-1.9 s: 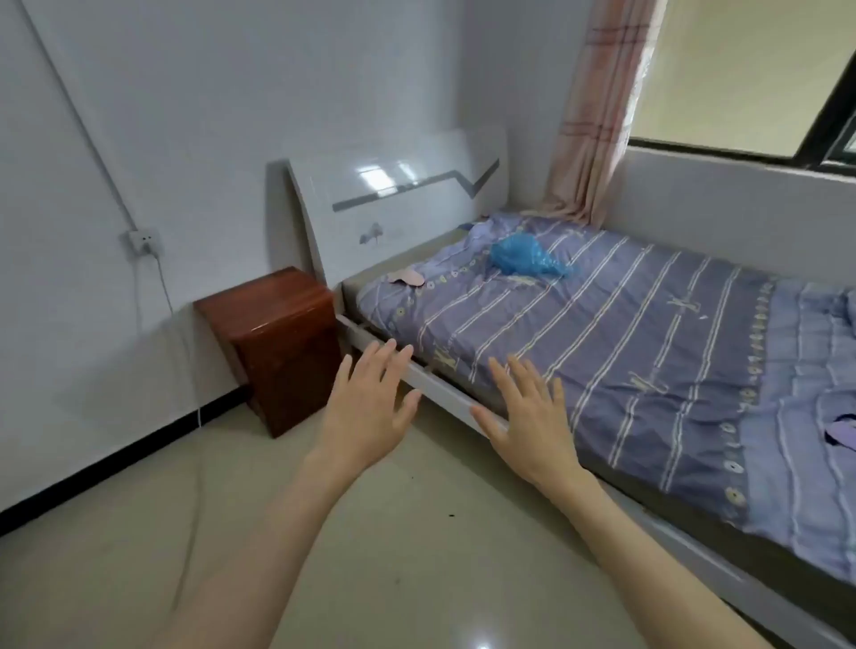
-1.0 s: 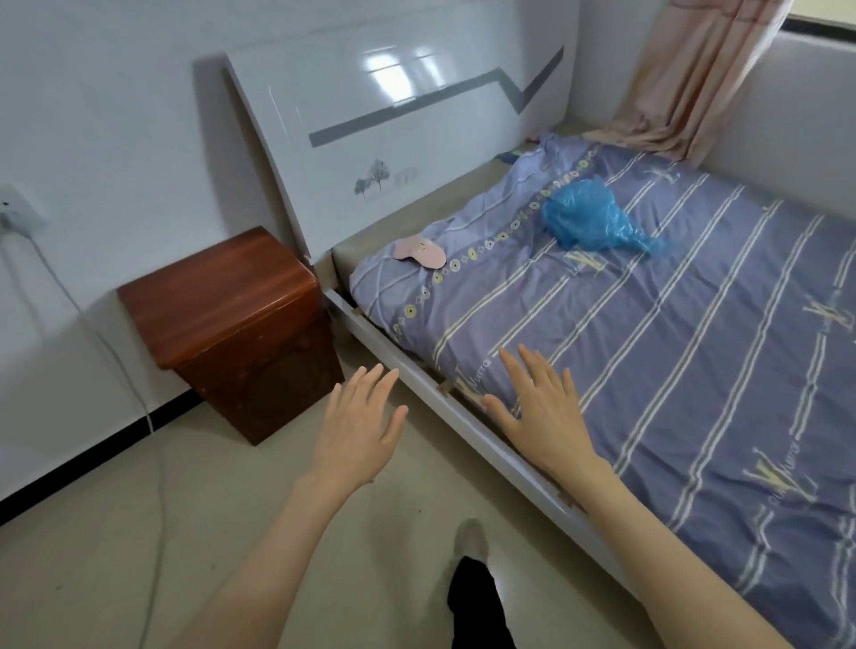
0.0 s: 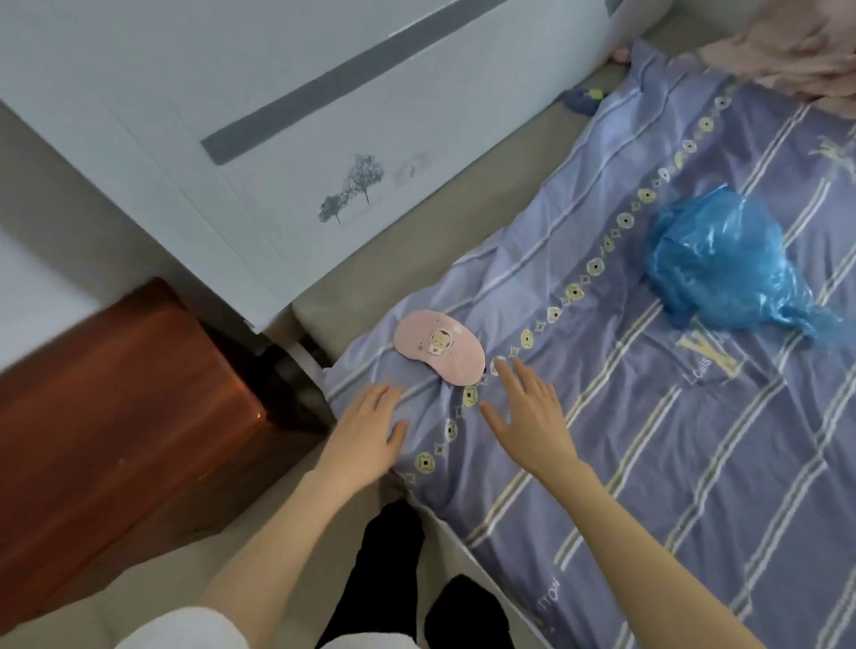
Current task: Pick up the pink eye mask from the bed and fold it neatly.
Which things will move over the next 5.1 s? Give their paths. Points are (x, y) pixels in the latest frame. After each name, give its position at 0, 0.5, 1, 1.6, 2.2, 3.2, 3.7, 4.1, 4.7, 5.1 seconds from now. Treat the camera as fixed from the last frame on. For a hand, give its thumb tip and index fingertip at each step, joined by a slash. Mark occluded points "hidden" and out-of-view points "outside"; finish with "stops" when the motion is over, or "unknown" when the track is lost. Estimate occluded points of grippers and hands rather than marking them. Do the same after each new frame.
pink eye mask: (440, 345) (434, 341) (452, 332) (466, 226) (517, 158) (537, 247) (581, 249) (539, 239) (570, 214) (542, 210)
left hand: (405, 418)/(399, 384) (431, 365)/(421, 335) (439, 341)/(440, 337) (469, 246)/(455, 238) (474, 152)/(465, 116) (423, 89)/(446, 104) (432, 42)/(462, 46) (506, 176)/(521, 26) (569, 247)/(628, 108) (516, 220)/(559, 166)
right hand: (480, 401)/(497, 358) (455, 345)/(462, 318) (458, 324)/(454, 314) (488, 233)/(479, 251) (546, 155)/(539, 155) (556, 214)/(545, 228) (579, 218)/(563, 223) (554, 208)/(545, 207) (545, 211)/(537, 212) (546, 202)/(541, 195)

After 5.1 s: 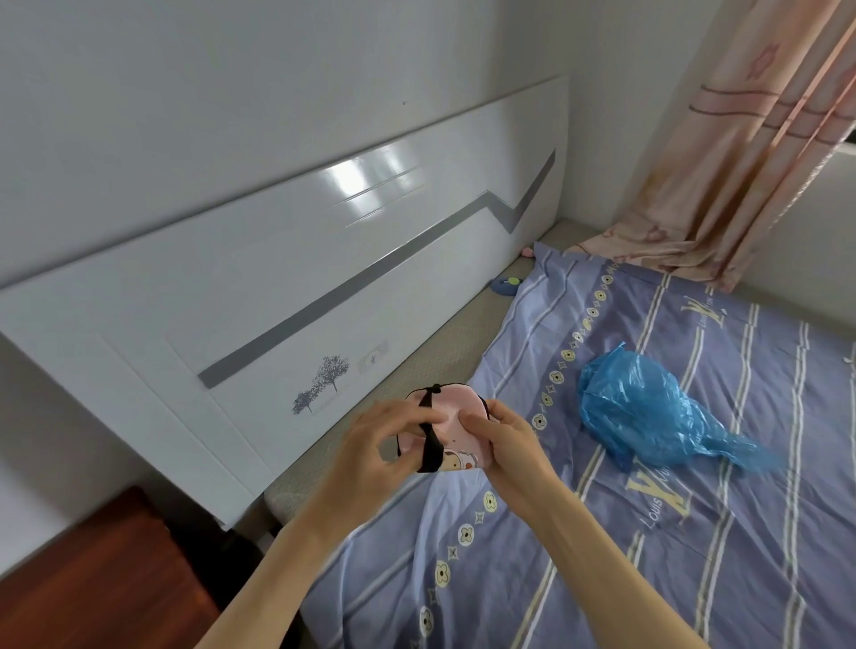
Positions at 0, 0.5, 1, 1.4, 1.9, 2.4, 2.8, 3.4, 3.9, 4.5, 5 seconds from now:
pink eye mask: (451, 430) (459, 448) (456, 463) (455, 469) (478, 477) (466, 463) (454, 446) (460, 440) (440, 445) (431, 443) (414, 455)
left hand: (429, 445)/(448, 414) (383, 428)/(384, 424) (379, 374)/(387, 423) (354, 380)/(373, 371) (388, 451)/(380, 456) (377, 382)/(407, 358) (373, 373)/(372, 358) (411, 448)/(403, 442) (438, 453)/(430, 402) (415, 456)/(409, 427) (389, 463)/(379, 475)
right hand: (458, 416)/(455, 409) (475, 429)/(456, 407) (480, 445)/(456, 437) (481, 450)/(458, 443) (490, 455)/(468, 443) (492, 437)/(472, 440) (482, 431)/(461, 424) (488, 424)/(466, 416) (446, 431)/(434, 420) (452, 420)/(431, 410) (435, 438)/(418, 418)

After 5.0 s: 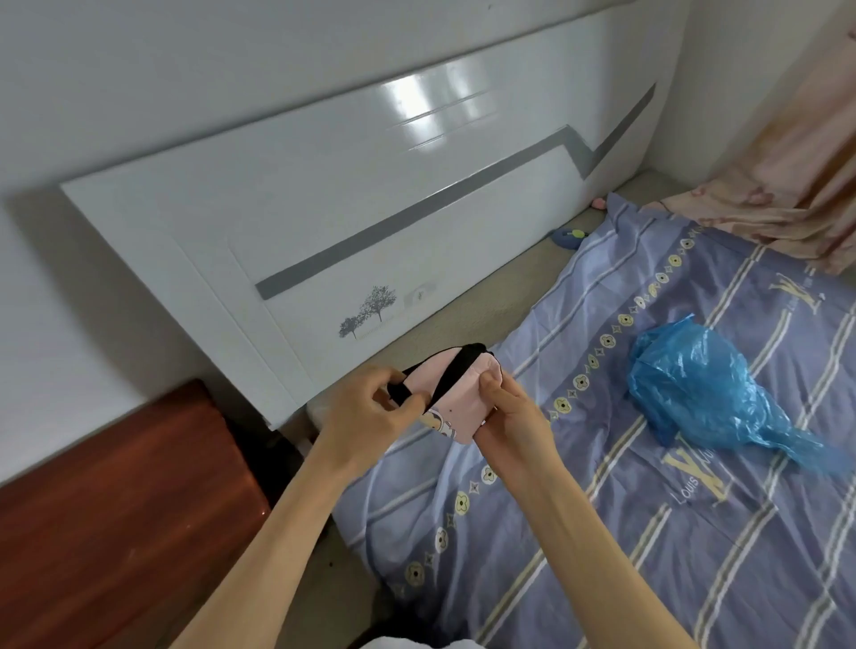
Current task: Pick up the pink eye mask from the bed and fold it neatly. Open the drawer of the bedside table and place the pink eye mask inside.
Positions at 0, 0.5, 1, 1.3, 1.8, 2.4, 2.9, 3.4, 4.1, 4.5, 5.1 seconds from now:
pink eye mask: (453, 389) (300, 452) outside outside outside outside outside (219, 593) (226, 643) outside outside
wooden bedside table drawer: hidden (134, 644) (134, 644) (134, 644) (134, 644) (134, 644) (134, 644) (157, 621) (168, 643) (169, 648) outside
left hand: (429, 393)/(418, 401) (270, 461)/(275, 470) outside outside outside outside outside outside outside outside outside
right hand: (477, 376)/(461, 355) (337, 427)/(321, 412) (40, 627)/(12, 640) outside outside outside (211, 623)/(207, 627) (240, 571)/(240, 562) (259, 618)/(253, 614) (262, 629)/(259, 625) outside

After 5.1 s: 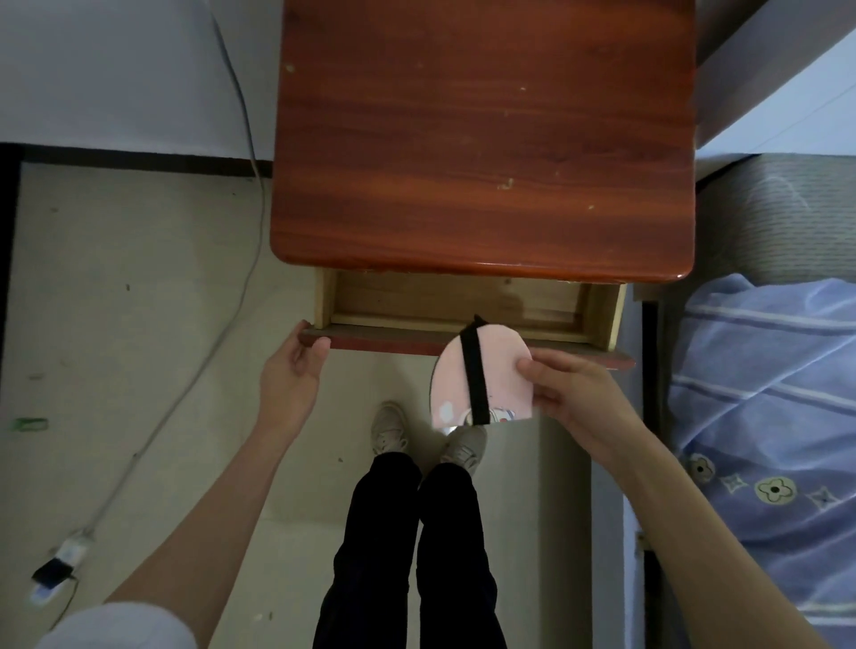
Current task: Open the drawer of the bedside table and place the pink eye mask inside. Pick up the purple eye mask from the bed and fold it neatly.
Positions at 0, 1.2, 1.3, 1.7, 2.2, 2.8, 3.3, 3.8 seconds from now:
pink eye mask: (481, 377) (395, 289) stops
wooden bedside table drawer: (461, 318) (494, 324) stops
left hand: (326, 339)/(321, 324) (317, 354)/(313, 330) (314, 371)/(299, 334) outside/(793, 478) unknown
right hand: (517, 365)/(510, 356) (418, 326)/(426, 315) (431, 359)/(444, 331) outside unknown

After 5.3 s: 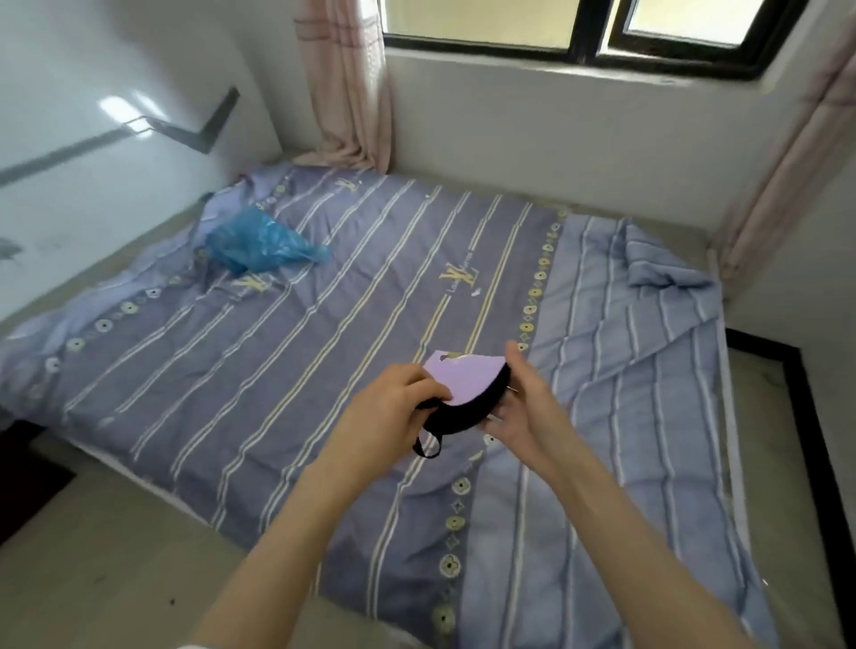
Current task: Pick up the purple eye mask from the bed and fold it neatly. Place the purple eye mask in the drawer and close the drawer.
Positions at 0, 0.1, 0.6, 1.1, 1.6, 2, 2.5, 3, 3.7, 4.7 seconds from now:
purple eye mask: (464, 384) (431, 387) (347, 386) (262, 371) (216, 429) (201, 453) outside outside outside outside
left hand: (430, 401)/(448, 389) (391, 421)/(414, 406) (156, 438)/(171, 458) (139, 430)/(144, 430) (155, 414)/(154, 401) (145, 418)/(151, 410) outside outside outside outside
right hand: (496, 347)/(466, 365) (437, 364)/(425, 376) (362, 384)/(365, 367) (268, 374)/(262, 355) (224, 416)/(209, 407) (209, 433)/(197, 430) outside outside outside outside

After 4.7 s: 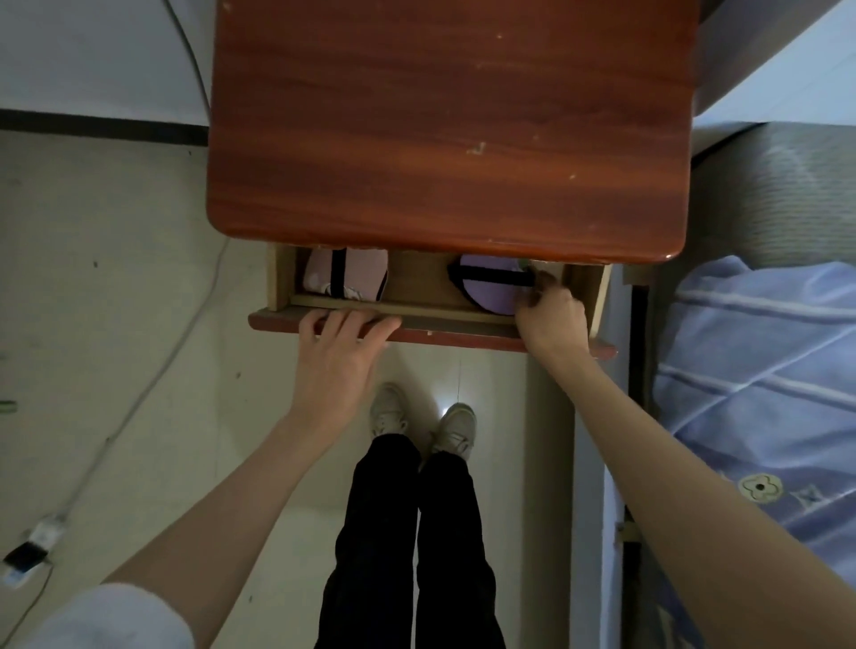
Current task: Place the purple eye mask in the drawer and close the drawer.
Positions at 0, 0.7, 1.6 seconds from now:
wooden bedside table drawer: (432, 305) (442, 307) (451, 263)
left hand: (373, 343)/(385, 321) (378, 340)/(382, 257) (396, 262)/(391, 208)
right hand: (525, 293)/(529, 280) (507, 364)/(536, 246) (526, 283)/(555, 212)

